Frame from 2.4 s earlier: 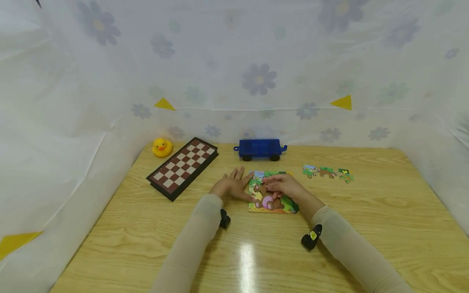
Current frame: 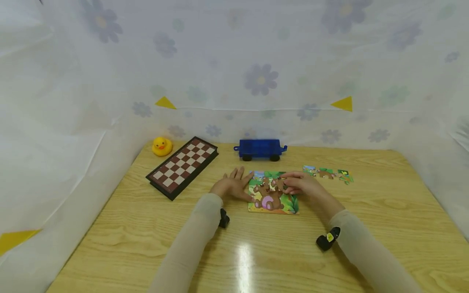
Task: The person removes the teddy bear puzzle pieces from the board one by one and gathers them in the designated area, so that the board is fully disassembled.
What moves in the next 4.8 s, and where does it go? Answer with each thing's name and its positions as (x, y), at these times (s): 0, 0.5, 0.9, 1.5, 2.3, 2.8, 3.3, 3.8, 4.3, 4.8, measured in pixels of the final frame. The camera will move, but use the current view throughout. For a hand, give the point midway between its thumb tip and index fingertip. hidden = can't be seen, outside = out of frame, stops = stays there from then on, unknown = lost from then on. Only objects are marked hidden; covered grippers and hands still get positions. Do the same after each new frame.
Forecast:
puzzle piece with bear paw and cheek: (277, 185) (297, 183) (320, 178) (355, 172) (362, 176) (367, 178) stops
right hand: (285, 179) (306, 177) (330, 174) (366, 169) unknown

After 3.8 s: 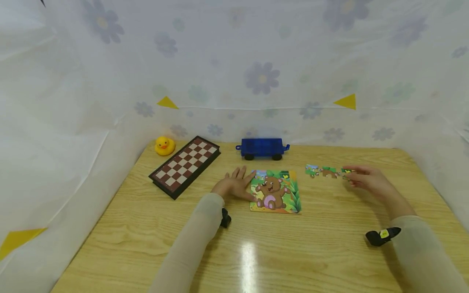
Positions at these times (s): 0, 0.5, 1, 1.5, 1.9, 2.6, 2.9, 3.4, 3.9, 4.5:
right hand: (347, 171) (320, 176) (293, 179) (280, 180) (279, 181) (277, 181) (278, 180) stops

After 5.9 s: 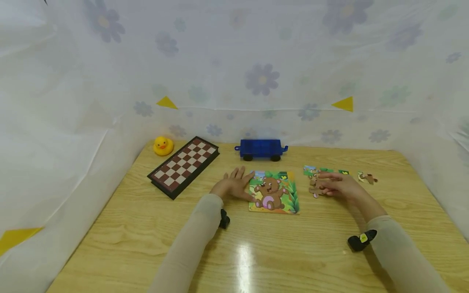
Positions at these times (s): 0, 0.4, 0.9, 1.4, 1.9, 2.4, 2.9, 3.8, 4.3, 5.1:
right hand: (323, 179) (327, 181) (324, 178) (317, 179) (307, 183) (297, 185) (294, 184) (290, 181) (288, 187) (288, 187)

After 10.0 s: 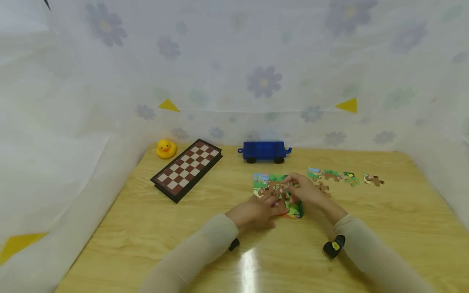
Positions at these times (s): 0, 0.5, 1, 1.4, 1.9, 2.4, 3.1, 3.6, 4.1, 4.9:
puzzle piece with bear paw and green leaves: (287, 191) (303, 187) (330, 188) (343, 189) stops
left hand: (285, 218) (288, 219) (285, 217) (284, 215) (267, 201) unknown
right hand: (288, 186) (307, 182) (335, 183) (348, 184) (347, 187) (348, 186) (341, 183) (299, 187) (273, 194) (266, 198)

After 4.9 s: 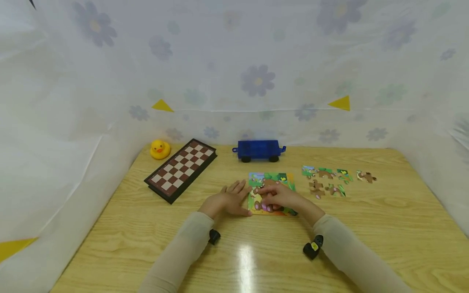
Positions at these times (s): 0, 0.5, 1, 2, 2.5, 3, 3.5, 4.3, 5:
yellow corner puzzle piece with bear foot: (257, 204) (257, 203) (257, 202) (261, 197) (281, 194) (305, 192) (333, 190) (358, 192) (359, 194)
right hand: (261, 197) (262, 195) (262, 193) (268, 189) (284, 185) (308, 184) (336, 182) (362, 184) (366, 181)

